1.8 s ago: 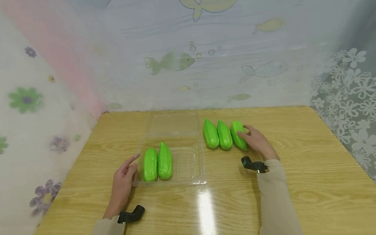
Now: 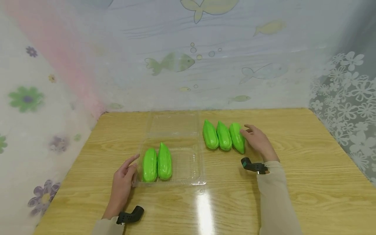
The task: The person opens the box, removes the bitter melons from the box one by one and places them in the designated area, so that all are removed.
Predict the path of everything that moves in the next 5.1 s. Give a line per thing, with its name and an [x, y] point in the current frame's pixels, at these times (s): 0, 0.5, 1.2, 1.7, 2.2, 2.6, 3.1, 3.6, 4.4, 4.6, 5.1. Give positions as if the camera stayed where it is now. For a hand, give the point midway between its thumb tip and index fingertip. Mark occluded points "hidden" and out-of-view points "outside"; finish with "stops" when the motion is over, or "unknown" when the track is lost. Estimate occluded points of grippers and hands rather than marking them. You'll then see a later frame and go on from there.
right hand: [241, 126] [240, 118] [220, 121] [204, 126] [189, 134] [180, 143] [172, 153] [166, 159] [160, 168] stops

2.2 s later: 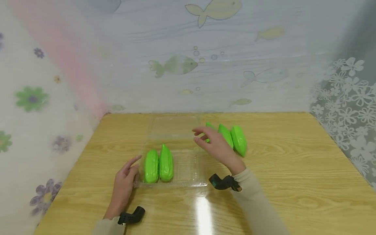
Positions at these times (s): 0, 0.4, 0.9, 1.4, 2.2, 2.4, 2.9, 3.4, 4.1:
green bitter melon: [166, 164] [166, 164] [166, 164] [166, 164] [166, 164] [166, 164] [167, 162] [173, 155] [186, 141]
right hand: [191, 134] [182, 143] [173, 153] [168, 159] [162, 167] [162, 168] [162, 168] [167, 161] [182, 145]

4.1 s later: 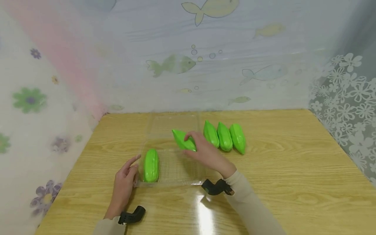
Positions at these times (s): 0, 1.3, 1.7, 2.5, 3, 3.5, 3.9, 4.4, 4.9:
green bitter melon: [185, 142] [215, 124] [226, 122] [241, 124] [248, 126] [252, 128] [253, 130] [252, 132] [252, 136]
right hand: [182, 146] [214, 120] [226, 117] [241, 115] [247, 118] [252, 120] [253, 122] [254, 124] [252, 128]

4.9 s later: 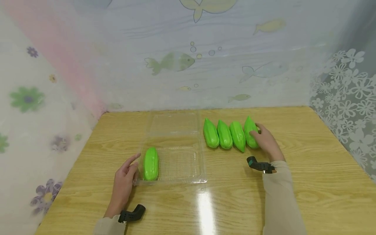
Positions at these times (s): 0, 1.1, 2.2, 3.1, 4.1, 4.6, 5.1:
right hand: [252, 126] [252, 126] [245, 115] [213, 121] [180, 138] [168, 148] [159, 159]

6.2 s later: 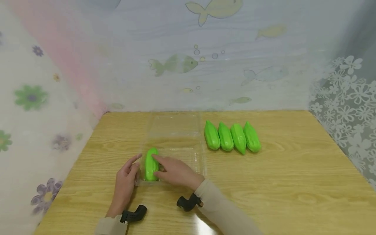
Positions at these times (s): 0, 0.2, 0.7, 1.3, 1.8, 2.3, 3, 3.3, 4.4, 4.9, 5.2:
green bitter melon: [152, 164] [152, 164] [152, 163] [155, 159] [165, 154] [176, 147] [192, 138] [200, 134] [226, 126] [239, 125] [243, 125]
right hand: [151, 164] [149, 166] [149, 166] [150, 166] [159, 157] [170, 147] [188, 135] [196, 131] [226, 122] [241, 121] [248, 120]

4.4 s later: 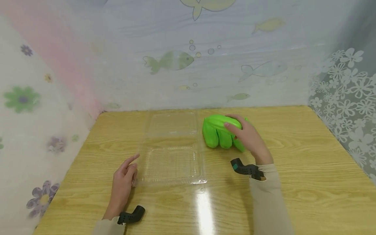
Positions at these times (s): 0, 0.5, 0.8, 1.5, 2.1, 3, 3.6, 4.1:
green bitter melon: [224, 123] [237, 123] [241, 122] [255, 122] [265, 126] [264, 134] stops
right hand: [224, 120] [239, 118] [246, 116] [260, 117] [272, 122] [269, 129] stops

